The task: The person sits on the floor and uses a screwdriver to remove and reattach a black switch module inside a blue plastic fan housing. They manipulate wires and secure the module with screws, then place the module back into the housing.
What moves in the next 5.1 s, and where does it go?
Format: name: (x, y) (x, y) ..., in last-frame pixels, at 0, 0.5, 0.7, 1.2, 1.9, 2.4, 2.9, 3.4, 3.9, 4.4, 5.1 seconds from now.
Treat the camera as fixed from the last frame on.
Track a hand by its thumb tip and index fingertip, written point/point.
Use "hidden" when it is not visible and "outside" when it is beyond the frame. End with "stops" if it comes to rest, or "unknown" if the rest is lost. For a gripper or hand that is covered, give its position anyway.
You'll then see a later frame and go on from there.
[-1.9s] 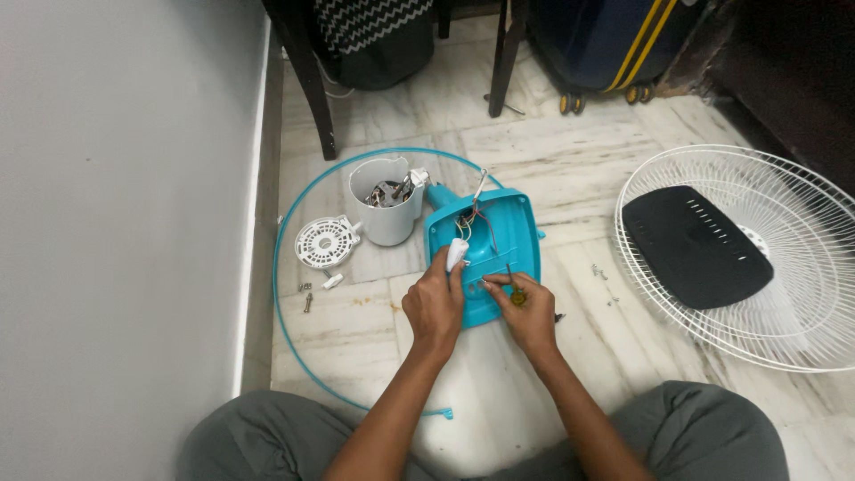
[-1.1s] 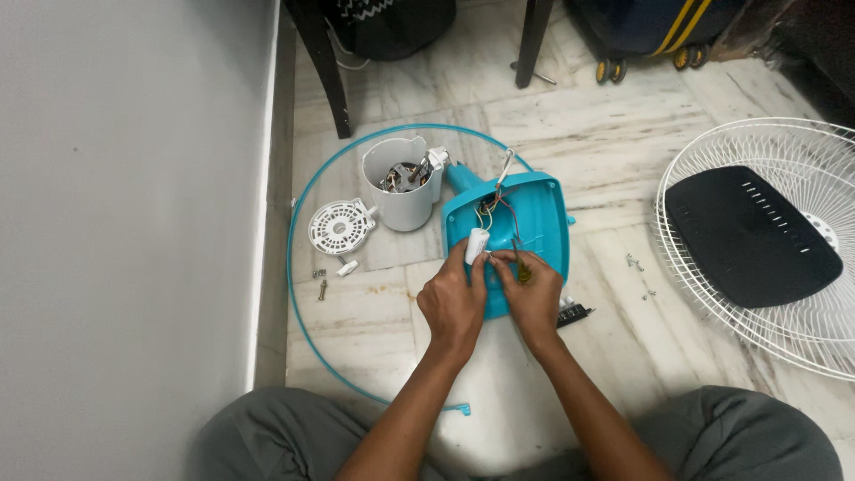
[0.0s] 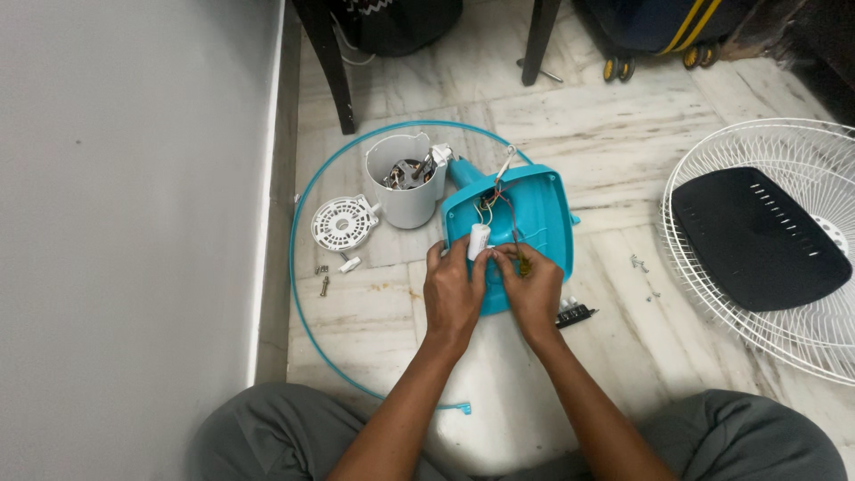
yellow-handled screwdriver: (522, 262) (520, 262) (520, 263) (517, 264) (521, 263) (521, 263) (525, 269) (530, 284) stops
right hand: (496, 252)/(496, 248) (497, 251)/(498, 248) (498, 251)/(501, 249) (498, 254)/(503, 249) (496, 250)/(499, 246) (496, 252)/(495, 248) (507, 264)/(525, 255) (521, 285)/(522, 266) stops

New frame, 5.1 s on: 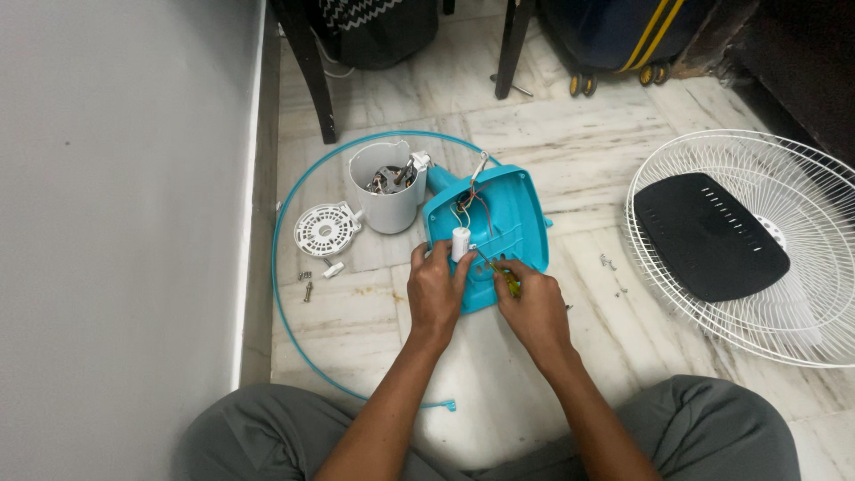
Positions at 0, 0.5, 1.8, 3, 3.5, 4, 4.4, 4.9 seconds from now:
yellow-handled screwdriver: (506, 278) (507, 279) (501, 277) (495, 267) (502, 274) (496, 263) (502, 273) (492, 261)
left hand: (474, 255)/(453, 248) (473, 256)/(453, 247) (474, 256)/(453, 248) (473, 256)/(452, 248) (460, 249)/(446, 226) (444, 264)/(444, 224) (443, 257)/(423, 217) (440, 265)/(421, 218)

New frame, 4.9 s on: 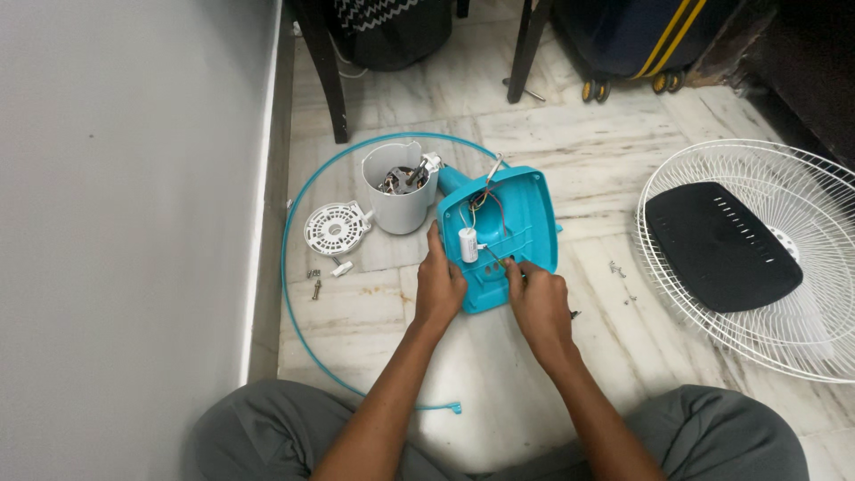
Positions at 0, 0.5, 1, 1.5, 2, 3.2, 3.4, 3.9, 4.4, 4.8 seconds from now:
right hand: (507, 263)/(513, 275) (500, 267)/(512, 265) (507, 261)/(502, 274) (501, 264)/(509, 273) (499, 264)/(505, 270) (499, 270)/(504, 266) stops

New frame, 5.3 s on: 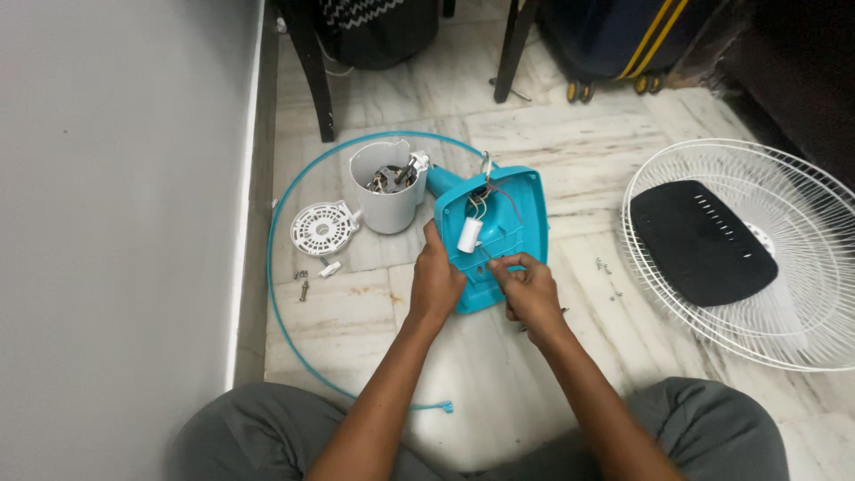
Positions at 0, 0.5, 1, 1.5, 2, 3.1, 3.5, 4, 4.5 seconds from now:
yellow-handled screwdriver: (492, 262) (589, 300) (567, 305) (575, 300) (551, 279) (542, 274) stops
black switch module: hidden (544, 320) (540, 320) (529, 307) (505, 280) (501, 268) stops
left hand: (448, 263)/(437, 216) (459, 266)/(428, 227) (504, 321)/(496, 311) (504, 315)/(502, 305) (481, 292)/(478, 287) (479, 285)/(472, 284) (480, 288)/(471, 290) (479, 289)/(470, 284) (478, 285)/(471, 277)
right hand: (492, 265)/(496, 269) (577, 313)/(584, 306) (561, 324)/(560, 310) (550, 312)/(550, 301) (526, 278)/(527, 266) (520, 268)/(523, 255) stops

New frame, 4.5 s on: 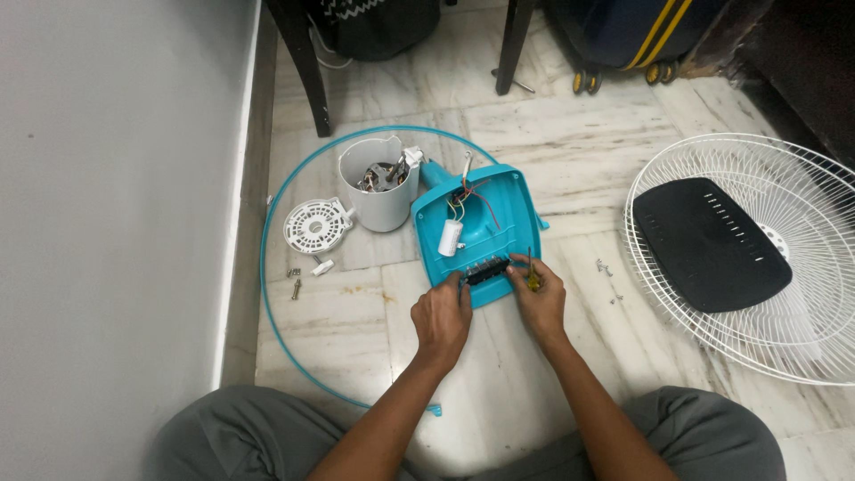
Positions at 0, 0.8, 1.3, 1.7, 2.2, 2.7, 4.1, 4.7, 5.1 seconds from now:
yellow-handled screwdriver: (533, 277) (634, 306) (630, 307) (542, 291) (532, 287) stops
right hand: (509, 269)/(511, 257) (618, 314)/(623, 303) (612, 308)/(615, 306) (515, 285)/(520, 279) (507, 276)/(508, 270) stops

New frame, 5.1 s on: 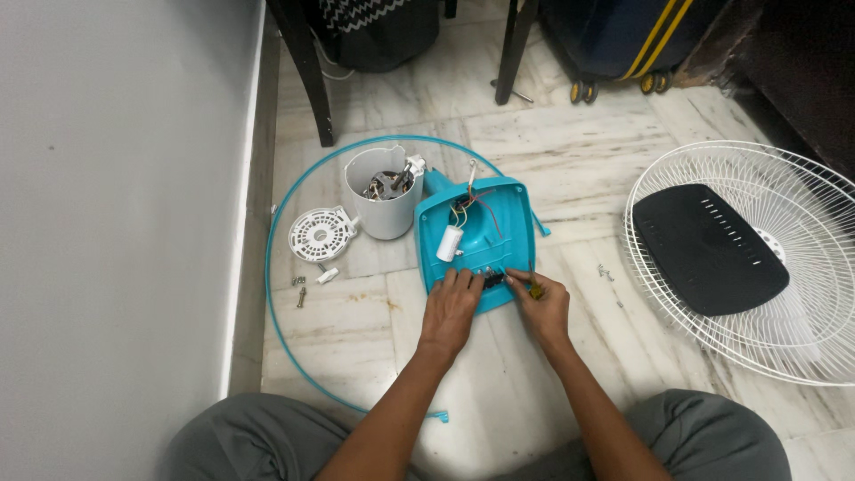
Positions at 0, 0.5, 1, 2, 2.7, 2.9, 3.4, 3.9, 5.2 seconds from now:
left hand: (464, 297)/(475, 281) (466, 294)/(476, 281) (464, 295)/(475, 283) (468, 296)/(478, 276) (473, 303)/(470, 270) (476, 308)/(456, 292) (469, 302)/(462, 298) stops

